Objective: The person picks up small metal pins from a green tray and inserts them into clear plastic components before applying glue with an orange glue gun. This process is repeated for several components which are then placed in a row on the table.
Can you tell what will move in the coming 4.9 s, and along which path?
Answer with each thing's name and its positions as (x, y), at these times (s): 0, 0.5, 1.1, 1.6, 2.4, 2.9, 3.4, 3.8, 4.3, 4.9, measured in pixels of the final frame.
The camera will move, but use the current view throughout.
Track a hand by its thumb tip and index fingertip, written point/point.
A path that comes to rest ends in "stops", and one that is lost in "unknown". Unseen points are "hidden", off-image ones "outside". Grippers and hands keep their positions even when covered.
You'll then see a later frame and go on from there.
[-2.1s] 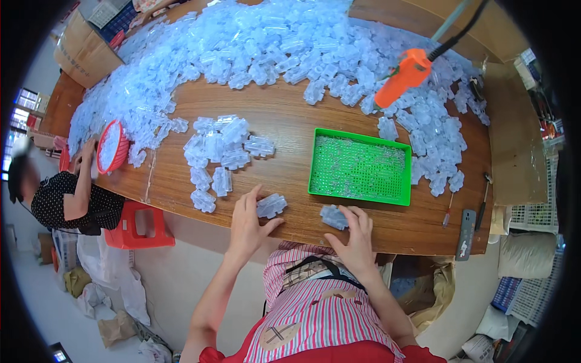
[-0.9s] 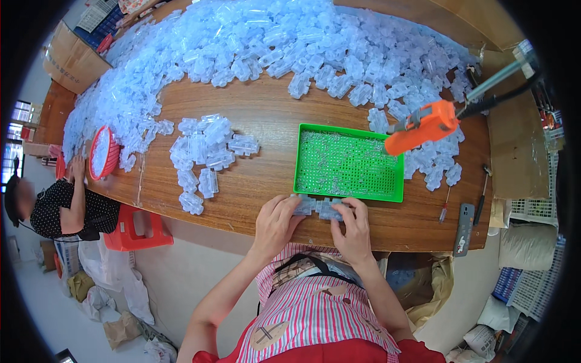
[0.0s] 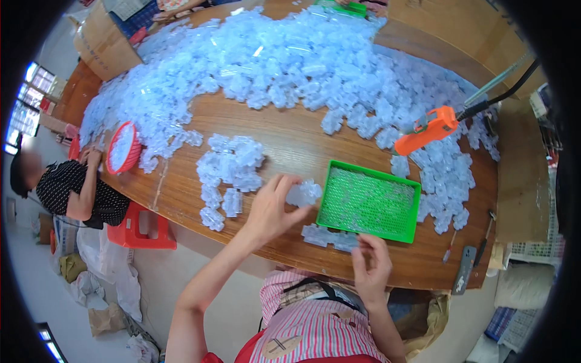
clear plastic component: (304, 193) (373, 246) (368, 244) (373, 244) stops
clear plastic component: hidden hidden (243, 150) (245, 154) (405, 257) (394, 248) stops
clear plastic component: hidden hidden hidden hidden (249, 176) (243, 176) (377, 245) (417, 258) (416, 251) (417, 250)
left hand: (303, 206)/(298, 180) (338, 255)/(337, 219) (309, 242)/(306, 216) (248, 164)/(234, 137) (255, 190)/(251, 160) (245, 184)/(234, 165) (357, 244)/(360, 231) (375, 271)/(390, 246) (317, 246)/(299, 214) (318, 257)/(336, 235)
right hand: (353, 250)/(361, 235) (372, 250)/(370, 237) (373, 250)/(388, 240) (389, 250)/(394, 245) (397, 261)/(405, 252) (394, 256)/(408, 243) (377, 260)/(378, 242) (412, 263)/(414, 251) (414, 254)/(420, 242) (408, 251)/(420, 250)

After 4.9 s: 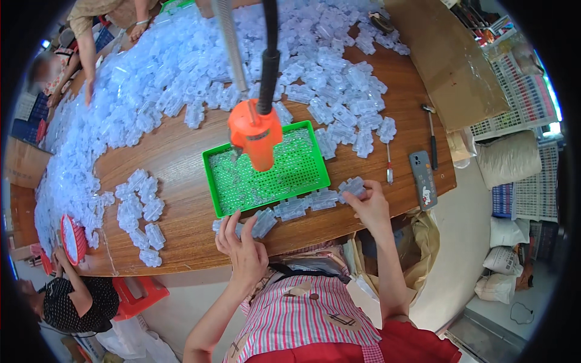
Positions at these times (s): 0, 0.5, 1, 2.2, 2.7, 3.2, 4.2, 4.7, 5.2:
clear plastic component: (352, 190) (374, 180) (353, 193) stops
left hand: (252, 244)/(251, 218) (256, 234)/(233, 218) (245, 242)/(212, 222) (229, 239)/(208, 222) unknown
right hand: (346, 193)/(364, 184) (369, 189)/(380, 174) (356, 212)/(359, 207) (343, 213)/(375, 178) unknown

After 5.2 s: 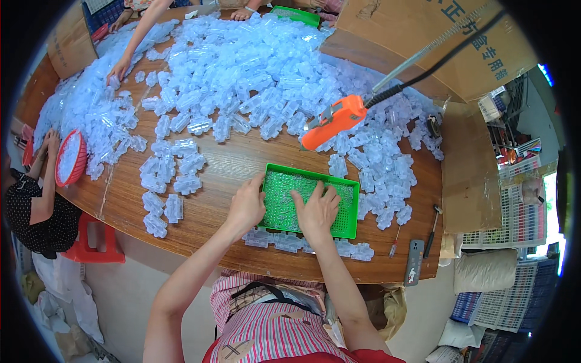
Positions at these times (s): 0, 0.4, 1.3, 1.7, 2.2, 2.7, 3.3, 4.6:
handful of small metal pins: hidden hidden (279, 197) (268, 203) (265, 208) (255, 201) (256, 207) (338, 234)
left hand: (260, 195)/(261, 175) (261, 194)/(262, 174) (274, 173)/(288, 176) (261, 183)/(272, 182) (256, 187)/(271, 184) (242, 180)/(253, 183) (245, 187)/(264, 181) (335, 214)/(354, 212)
right hand: (299, 196)/(322, 183) (287, 196)/(294, 188) (300, 199)/(300, 188) (286, 210)/(293, 194) (290, 210)/(290, 206) (293, 201)/(294, 187) (287, 205)/(286, 199) (347, 239)/(353, 235)

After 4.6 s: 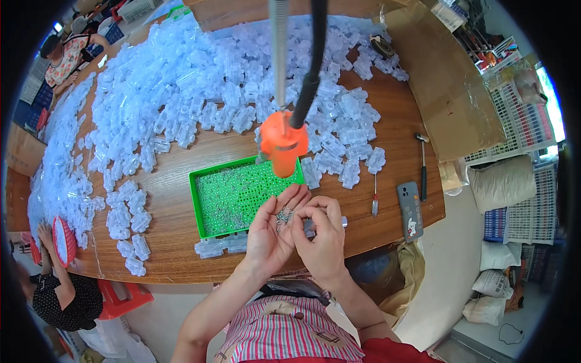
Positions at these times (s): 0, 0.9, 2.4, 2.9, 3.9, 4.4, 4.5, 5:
handful of small metal pins: (283, 218) (297, 249) (315, 246) (310, 257) (314, 261) (310, 262) (310, 262) (305, 255)
left hand: (270, 197)/(296, 185) (292, 231)/(313, 229) (309, 227)/(333, 227) (307, 236)/(329, 238) (311, 240)/(331, 244) (306, 242)/(327, 245) (306, 242)/(328, 245) (299, 235)/(323, 234)
right hand: (295, 221)/(299, 215) (353, 227)/(359, 221) (339, 244)/(339, 236) (342, 243)/(346, 238) (334, 229)/(335, 225) (329, 228)/(329, 224) (331, 227)/(331, 222) (317, 260)/(320, 251)

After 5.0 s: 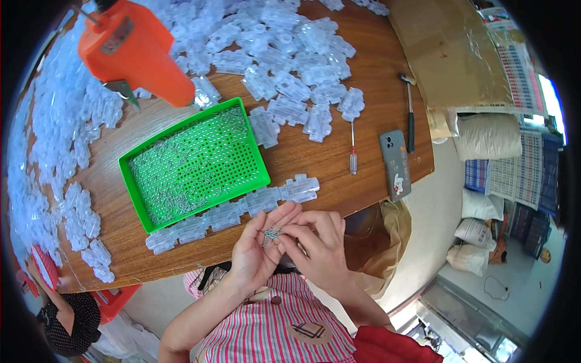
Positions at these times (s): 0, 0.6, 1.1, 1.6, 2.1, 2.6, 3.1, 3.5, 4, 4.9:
handful of small metal pins: (271, 234) (276, 232) (265, 237) (264, 236) (263, 235) (257, 237) (260, 248) (261, 248) (258, 250) (263, 238)
right hand: (285, 239)/(288, 230) (289, 236)/(292, 228) (307, 186)/(308, 182) (305, 184)/(308, 179) (310, 192)/(307, 186) (272, 236)/(272, 230) (292, 234)/(289, 228) (284, 237)/(284, 230) (280, 236)/(280, 226) (287, 196)/(288, 190)

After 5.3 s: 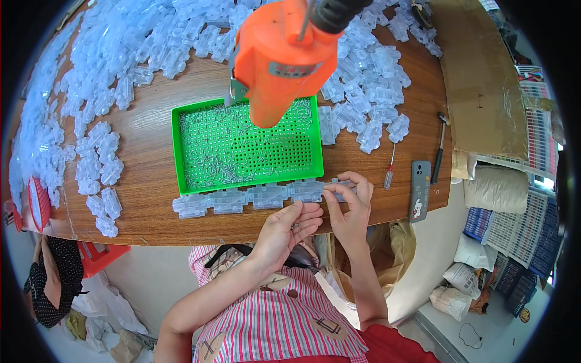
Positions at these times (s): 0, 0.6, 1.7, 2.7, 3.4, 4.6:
handful of small metal pins: (296, 227) (299, 224) (291, 228) hidden (290, 222) (282, 232)
left hand: (297, 201)/(315, 207) (281, 193)/(322, 197) (298, 207)/(315, 215) unknown
right hand: (327, 193)/(329, 187) (310, 223)/(313, 216) (318, 201)/(322, 196) (315, 190)/(314, 182) (302, 226)/(304, 216) (308, 227)/(313, 222)

